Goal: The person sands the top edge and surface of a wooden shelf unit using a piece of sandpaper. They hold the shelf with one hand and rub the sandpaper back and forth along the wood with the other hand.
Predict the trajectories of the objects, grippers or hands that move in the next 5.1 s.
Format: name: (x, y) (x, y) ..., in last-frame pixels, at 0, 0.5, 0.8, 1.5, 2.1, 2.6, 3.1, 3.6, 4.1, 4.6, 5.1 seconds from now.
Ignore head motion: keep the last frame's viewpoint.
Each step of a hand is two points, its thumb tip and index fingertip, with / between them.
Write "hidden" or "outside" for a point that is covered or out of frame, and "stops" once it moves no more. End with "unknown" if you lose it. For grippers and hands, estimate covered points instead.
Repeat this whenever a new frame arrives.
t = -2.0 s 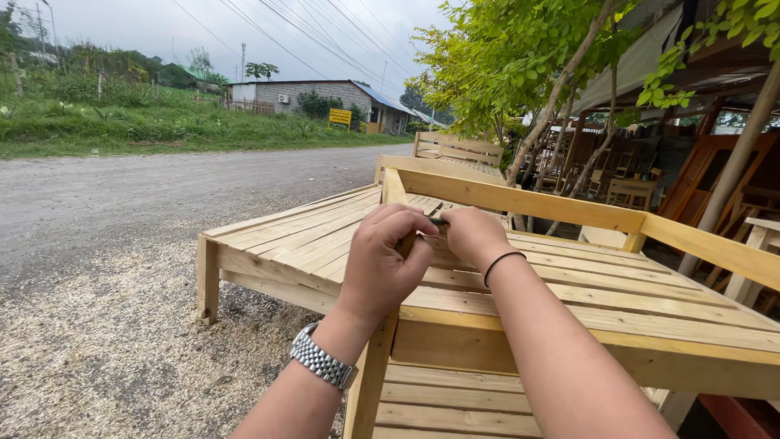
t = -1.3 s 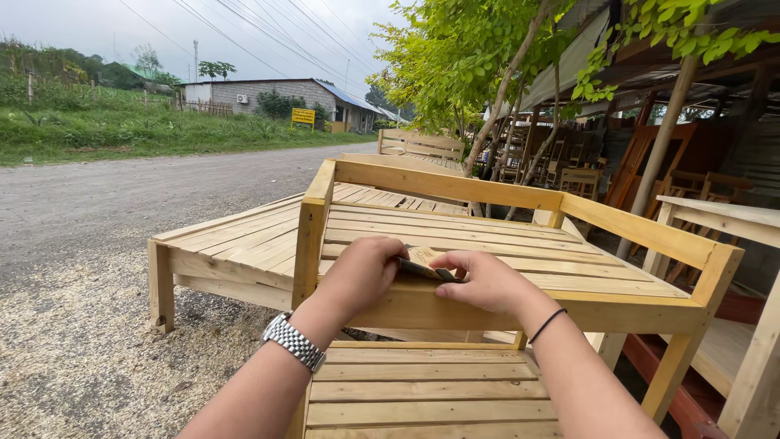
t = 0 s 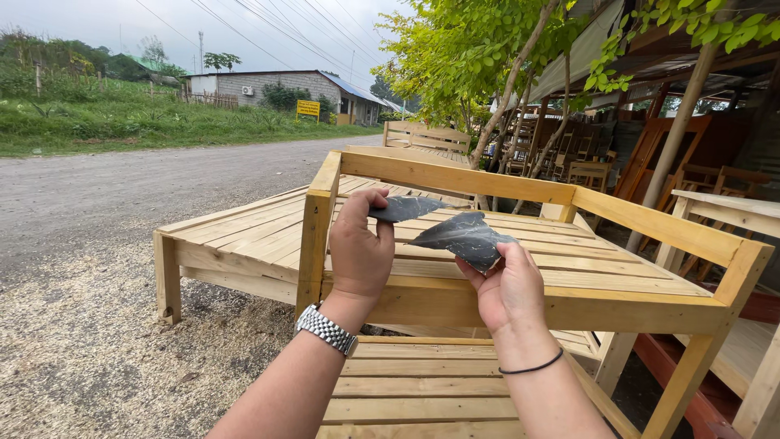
torn sandpaper piece, dark grit with tan backing: (466, 238) (543, 225) (554, 226) (575, 212) (594, 253) (600, 253) (597, 249) (548, 252) (515, 254) (513, 253) (540, 255)
sandpaper piece with printed tan backing: (403, 209) (551, 196) (501, 214) (518, 238) (433, 228) (446, 227) (444, 221) (442, 228) (441, 232) (461, 235) (461, 235)
left hand: (387, 215)/(385, 202) (489, 239)/(501, 226) (443, 205)/(437, 177) (506, 227)/(493, 211) (476, 253)/(442, 233) (510, 281)/(455, 233) (488, 301)/(456, 224) (483, 305)/(453, 230) (477, 304)/(448, 231) (489, 238)/(471, 205) (377, 192)/(343, 172)
right hand: (504, 244)/(497, 235) (537, 208)/(523, 194) (581, 228)/(562, 220) (598, 209)/(579, 197) (603, 264)/(597, 256) (602, 261)/(594, 254) (601, 259)/(596, 257) (556, 270)/(547, 261) (525, 273)/(522, 263) (502, 274)/(505, 260) (502, 268)/(504, 247)

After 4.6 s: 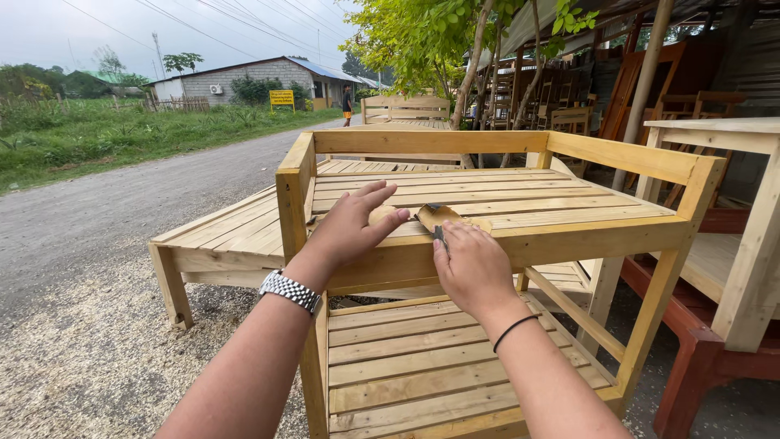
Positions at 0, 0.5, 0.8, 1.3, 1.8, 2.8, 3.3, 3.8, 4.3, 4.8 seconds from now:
torn sandpaper piece, dark grit with tan backing: (447, 223) (472, 220) (480, 222) (437, 228) (439, 229) (430, 252) (375, 262) (453, 255) (434, 276) (411, 267)
left hand: (413, 215)/(397, 185) (305, 189)/(270, 174) (305, 194)/(270, 169) (306, 194)/(298, 177) (304, 194)/(270, 166) (315, 210)/(296, 187) stops
right hand: (437, 245)/(443, 230) (437, 240)/(440, 219) (470, 234)/(468, 227) (432, 250)/(431, 238) (423, 256)/(424, 237) (404, 300)/(398, 261) (356, 303)/(373, 240) (416, 287)/(430, 233) (395, 308)/(418, 252) (384, 308)/(411, 246)

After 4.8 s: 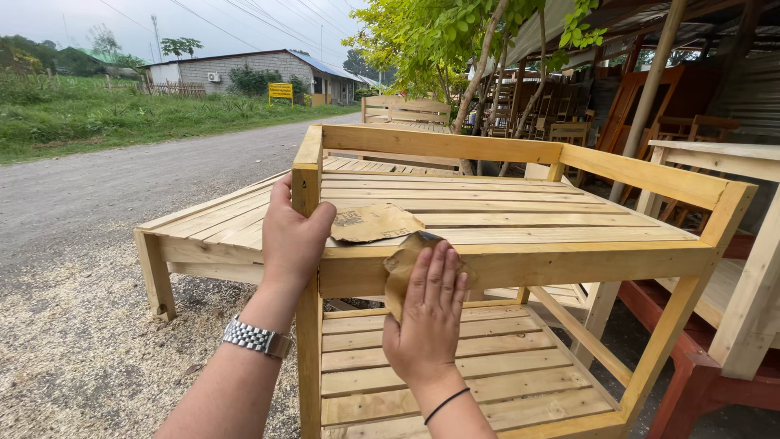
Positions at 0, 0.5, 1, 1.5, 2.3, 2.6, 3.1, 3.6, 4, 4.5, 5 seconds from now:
torn sandpaper piece, dark grit with tan backing: (420, 271) (469, 264) (499, 260) (495, 263) (419, 261) (431, 259) (405, 261) (366, 265) (418, 257) (509, 255) (492, 291)
right hand: (389, 311)/(423, 248) (443, 300)/(477, 242) (481, 292)/(505, 239) (476, 293)/(496, 239) (387, 287)/(410, 239) (413, 293)/(424, 240) (390, 296)/(400, 241) (345, 306)/(358, 247) (390, 286)/(415, 235) (473, 288)/(506, 231) (449, 305)/(495, 258)

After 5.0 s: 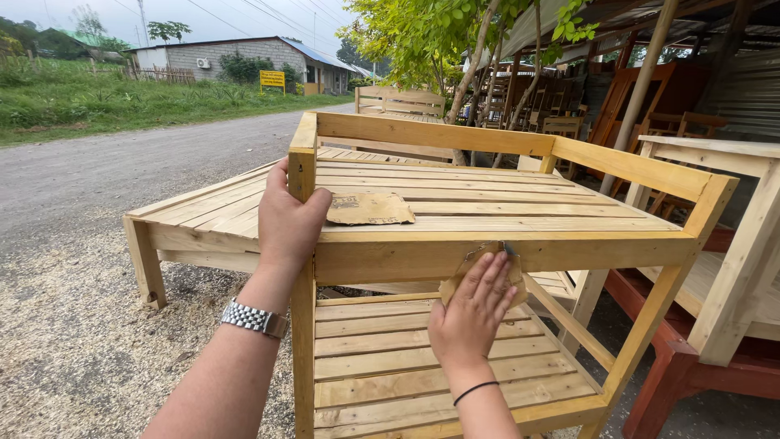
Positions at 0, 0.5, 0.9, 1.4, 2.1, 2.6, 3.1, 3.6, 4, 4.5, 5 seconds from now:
torn sandpaper piece, dark grit with tan backing: (483, 279) (496, 269) (383, 248) (365, 254) (429, 250) (377, 245) (366, 246) (538, 240) (559, 241) (549, 239) (500, 236)
left hand: (323, 192)/(301, 162) (322, 190)/(301, 160) (323, 184)/(298, 151) (323, 184)/(296, 148) (329, 187)/(299, 149) (327, 184)/(296, 149) (320, 184)/(288, 148) (315, 189)/(290, 155) (308, 192)/(281, 156) (290, 192)/(270, 161) (295, 186)/(264, 157)
right hand: (441, 293)/(487, 247) (460, 278)/(502, 243) (366, 278)/(387, 234) (322, 293)/(337, 248) (392, 275)/(415, 234) (337, 270)/(349, 228) (302, 264)/(331, 230) (501, 239)/(518, 224) (546, 250)/(547, 228) (537, 256)/(537, 231) (503, 242)/(491, 228)

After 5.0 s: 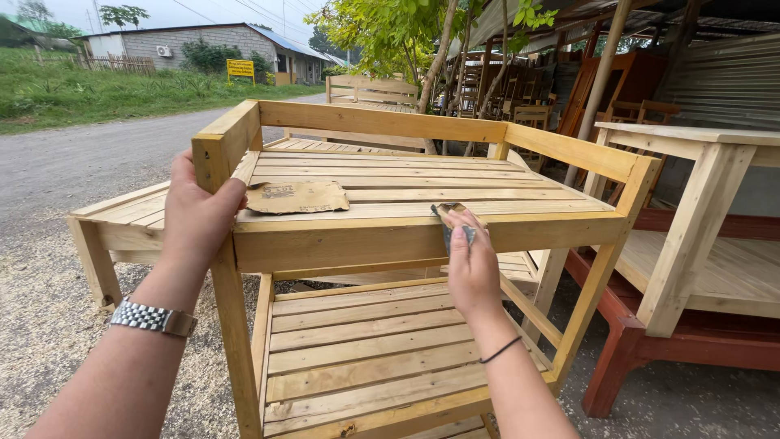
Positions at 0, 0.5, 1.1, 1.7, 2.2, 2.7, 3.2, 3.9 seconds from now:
torn sandpaper piece, dark grit with tan backing: (457, 224) (441, 242) (448, 257) (448, 230) (460, 230) (478, 224) (521, 210) (545, 218)
left hand: (239, 181)/(204, 151) (443, 263)/(415, 205) (439, 267)/(441, 262) (377, 270)/(384, 215) (376, 267)/(384, 216) (373, 265)/(376, 215) (360, 258)/(354, 213) (365, 266)/(358, 221)
right hand: (459, 230)/(448, 217) (495, 228)/(462, 222) (466, 246)/(457, 237) (451, 247)/(441, 225) (450, 250)/(446, 228) (468, 227)/(465, 216) (514, 208)/(511, 207) (536, 213)/(531, 215)

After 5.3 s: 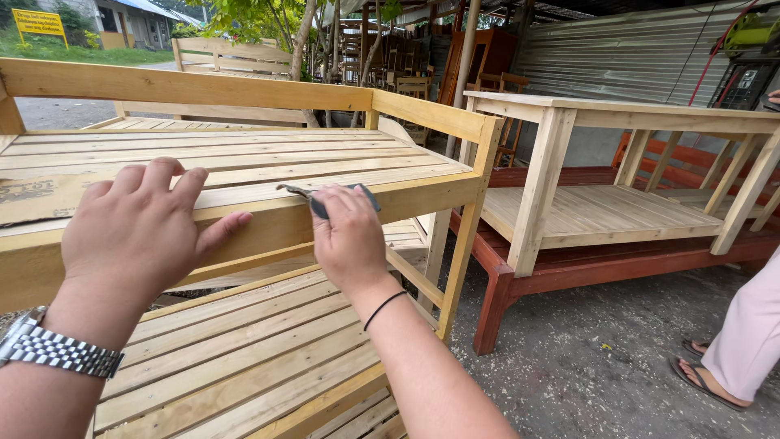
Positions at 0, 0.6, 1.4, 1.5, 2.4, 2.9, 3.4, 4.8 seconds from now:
torn sandpaper piece, dark grit with tan backing: (334, 201) (316, 205) (419, 185) (443, 176) (397, 196) (410, 191) (426, 184) (425, 209)
left hand: (244, 220)/(192, 171) (244, 213)/(194, 177) (245, 221)/(198, 191) (247, 220)/(196, 194) (234, 220)/(189, 210) (241, 218)/(190, 215) (242, 217)/(191, 212) (254, 225)/(198, 213)
right hand: (327, 207)/(323, 197) (305, 220)/(302, 206) (415, 186)/(412, 178) (444, 174)/(442, 171) (388, 210)/(386, 194) (403, 199)/(402, 185) (419, 189)/(416, 177) (422, 231)/(428, 198)

